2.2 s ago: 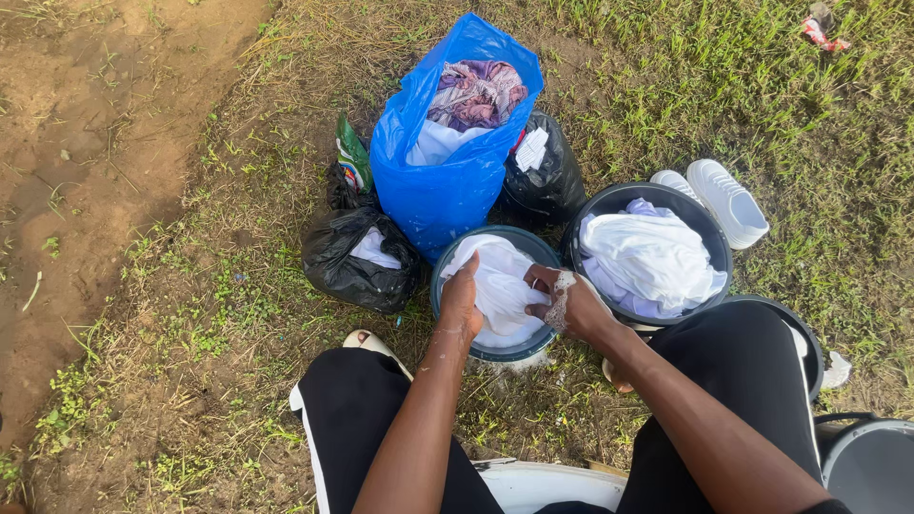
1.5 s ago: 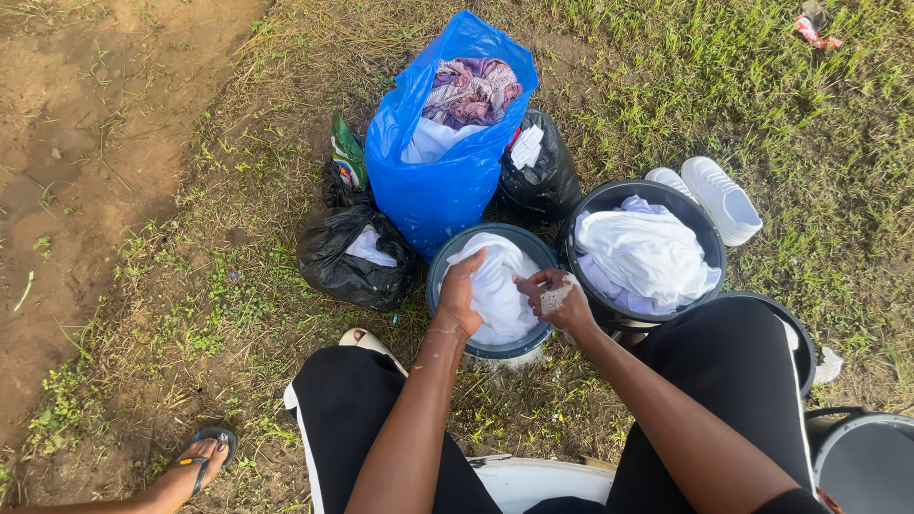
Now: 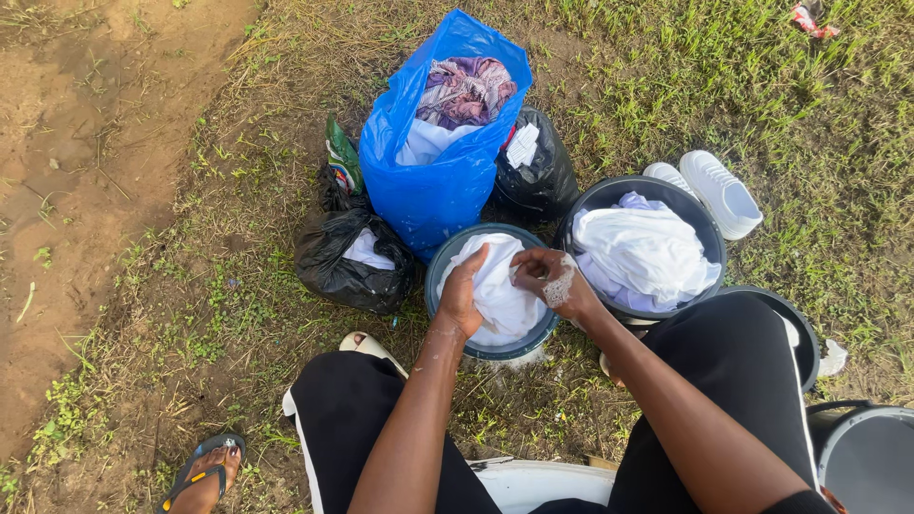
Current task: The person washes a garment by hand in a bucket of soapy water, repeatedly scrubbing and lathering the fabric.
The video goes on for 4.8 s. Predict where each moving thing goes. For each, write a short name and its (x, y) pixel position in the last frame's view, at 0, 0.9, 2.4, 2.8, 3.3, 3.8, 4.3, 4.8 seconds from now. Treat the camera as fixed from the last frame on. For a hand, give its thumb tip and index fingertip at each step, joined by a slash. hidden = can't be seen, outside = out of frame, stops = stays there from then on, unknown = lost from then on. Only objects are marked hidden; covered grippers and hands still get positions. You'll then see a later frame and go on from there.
wet white garment: (496, 286) (494, 293) (506, 281) (500, 278) (498, 280) (500, 282) (487, 276) (528, 282)
left hand: (479, 247)/(501, 247) (483, 244)/(498, 251) (479, 238)/(502, 246) (469, 235)/(487, 240) (460, 243)/(474, 240) (476, 245)/(493, 251) (481, 245)/(493, 258) (515, 292)/(503, 297)
right hand: (513, 281)/(513, 267) (493, 268)/(502, 282) (533, 264)/(534, 258) (521, 286)/(522, 264) (531, 283)/(543, 248) (479, 281)/(487, 263) (468, 296)/(470, 291) (534, 215)/(528, 231)

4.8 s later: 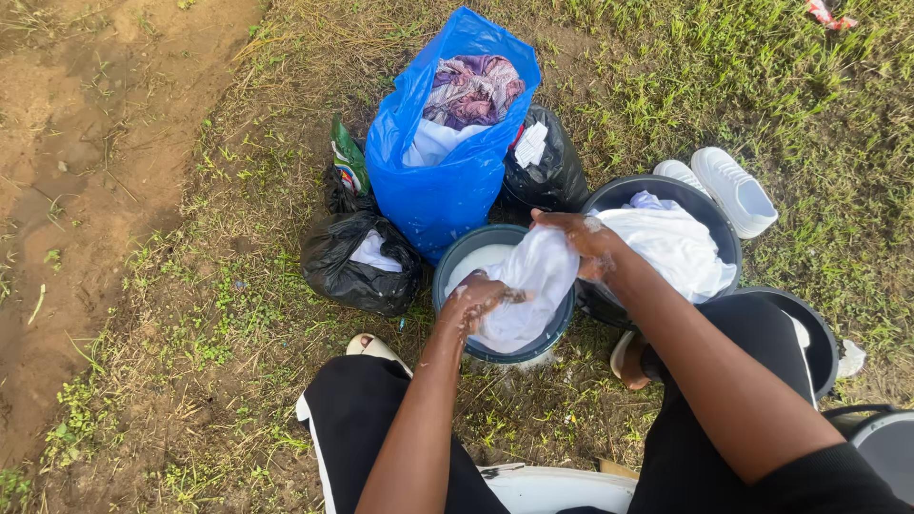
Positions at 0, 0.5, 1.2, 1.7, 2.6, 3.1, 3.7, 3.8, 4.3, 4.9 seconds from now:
wet white garment: (531, 283) (490, 267) (513, 285) (500, 280) (506, 297) (500, 273) (500, 275) (494, 280) (512, 282) (498, 263)
left hand: (518, 293)/(507, 298) (474, 244)/(489, 239) (498, 286)/(458, 280) (484, 251)/(502, 246) (491, 253)/(513, 258) (487, 244)/(483, 256) (467, 238)/(475, 244) (458, 233)/(473, 233) (483, 252)/(466, 262) (458, 229)/(482, 216)
right hand: (537, 215)/(531, 231) (523, 300)/(528, 270) (569, 229)/(545, 234) (531, 307)/(526, 268) (505, 248)/(517, 267) (522, 255)/(527, 267) (527, 288)/(521, 250) (528, 295)/(528, 270) (530, 233)/(548, 245) (530, 312)/(538, 269)

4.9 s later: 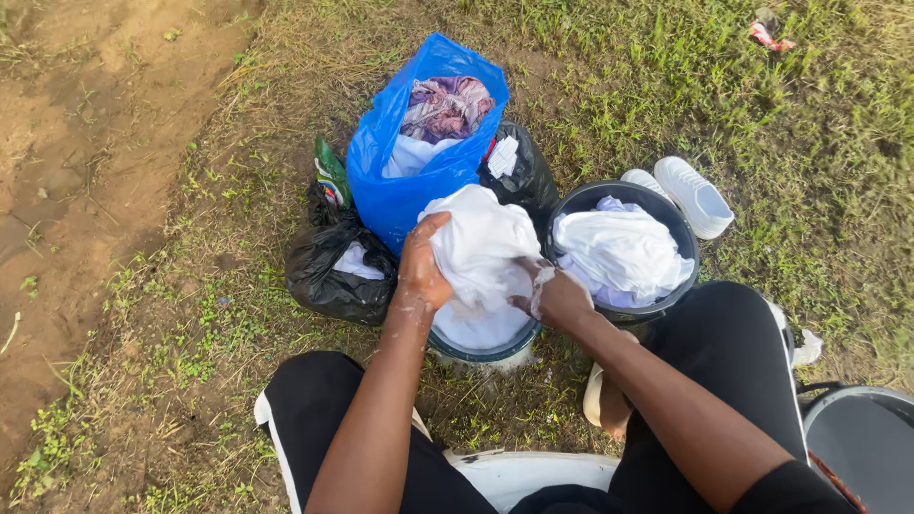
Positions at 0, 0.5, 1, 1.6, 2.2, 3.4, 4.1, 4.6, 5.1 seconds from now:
wet white garment: (481, 250) (483, 264) (502, 274) (488, 266) (501, 269) (504, 268) (507, 276) (501, 299) (510, 266)
left hand: (442, 215)/(464, 204) (454, 222)/(476, 221) (473, 234)/(476, 231) (478, 223)/(488, 221) (482, 234)/(494, 236) (488, 228)/(472, 247) (477, 230)/(492, 242) (494, 231)/(501, 240) (474, 209)/(507, 220)
right hand: (513, 298)/(519, 258) (521, 253)/(518, 261) (543, 244)/(551, 248) (508, 244)/(510, 243) (523, 235)/(534, 234) (530, 203)/(528, 208) (473, 281)/(465, 262) (470, 234)/(476, 241) (565, 220)/(550, 194)

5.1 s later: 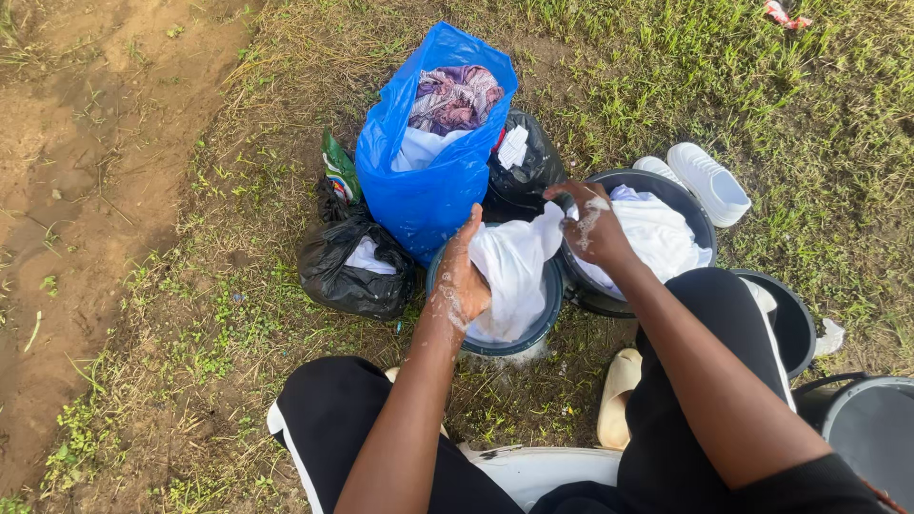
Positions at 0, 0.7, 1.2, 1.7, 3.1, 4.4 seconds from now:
wet white garment: (511, 268) (507, 254) (497, 297) (506, 302) (498, 260) (514, 273)
left hand: (472, 212)/(507, 222) (484, 220)/(470, 243) (470, 240)/(493, 242) (502, 264)/(497, 266) (472, 225)/(500, 228) (484, 240)/(488, 249)
right hand: (566, 220)/(550, 194) (533, 203)/(515, 205) (476, 267)/(473, 258) (487, 228)/(498, 239) (519, 279)/(504, 243) (466, 277)/(473, 285)

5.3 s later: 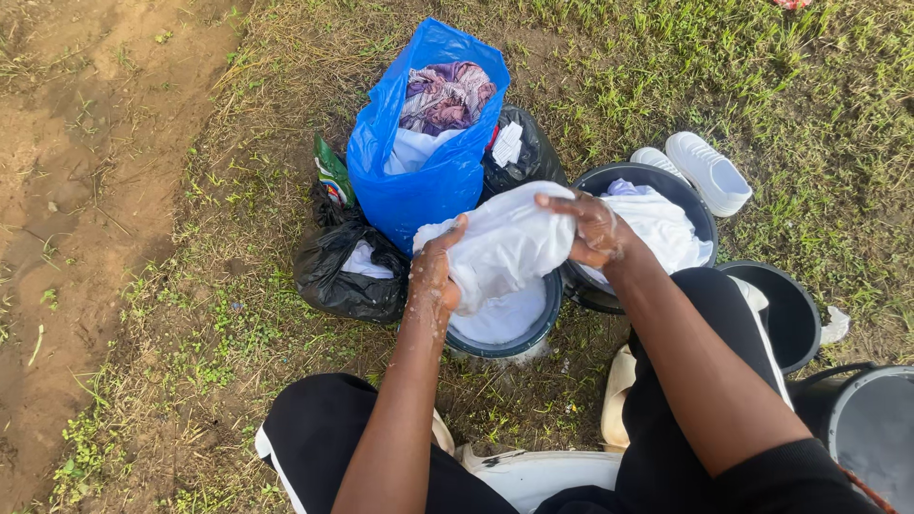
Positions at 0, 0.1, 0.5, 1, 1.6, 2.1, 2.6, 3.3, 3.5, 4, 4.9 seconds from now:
wet white garment: (507, 243) (508, 245) (497, 302) (500, 275) (508, 271) (485, 281) (470, 255) (493, 288) (503, 290) (486, 256) (491, 274)
left hand: (461, 218)/(471, 217) (472, 223)/(482, 224) (487, 244)/(492, 246) (474, 240)/(486, 244) (487, 219)/(503, 235) (434, 211)/(473, 214) (469, 234)/(480, 240) (498, 255)/(485, 258) (498, 265)/(485, 267) (450, 217)/(473, 220) (472, 218)/(484, 223)
right hand: (541, 199)/(517, 204) (536, 178)/(510, 194) (464, 242)/(466, 238) (470, 249)/(479, 258) (530, 198)/(531, 202) (510, 270)/(512, 252) (451, 276)/(456, 271) (462, 263)/(471, 269) (532, 260)/(512, 218) (525, 200)/(505, 200) (536, 264)/(509, 253)

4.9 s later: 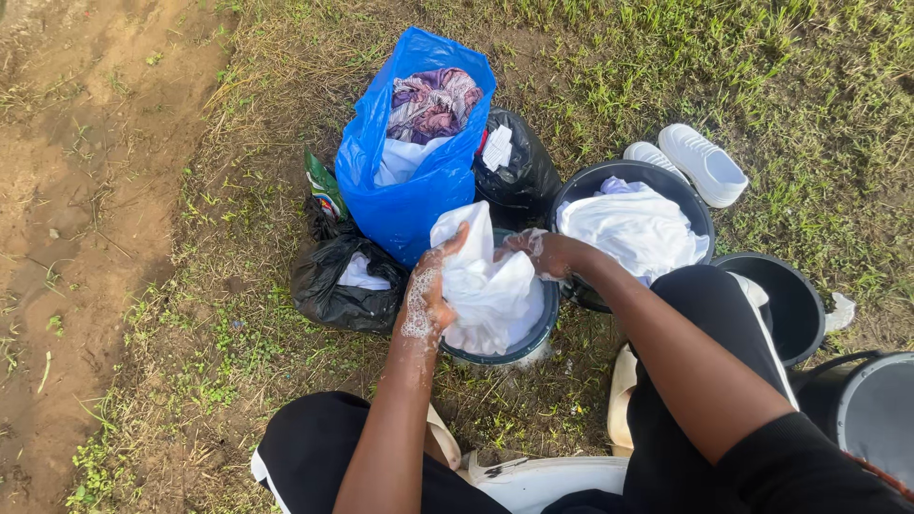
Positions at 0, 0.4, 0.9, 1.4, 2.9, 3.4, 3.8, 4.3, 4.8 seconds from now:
wet white garment: (484, 281) (502, 284) (498, 248) (488, 278) (498, 291) (500, 257) (518, 241) (492, 279) (498, 263)
left hand: (459, 227)/(472, 231) (484, 276)/(474, 272) (489, 282)/(476, 281) (461, 263)/(453, 266) (466, 241)/(474, 260) (448, 250)/(456, 261) (464, 243)/(489, 258) (440, 242)/(456, 227) (455, 247)/(460, 242)
right hand: (530, 268)/(503, 257) (527, 256)/(518, 259) (525, 202)/(522, 211) (507, 207)/(498, 208) (498, 200)/(520, 200) (518, 200)/(517, 192) (570, 191)/(551, 196) (563, 282)/(555, 273) (533, 213)/(519, 207)

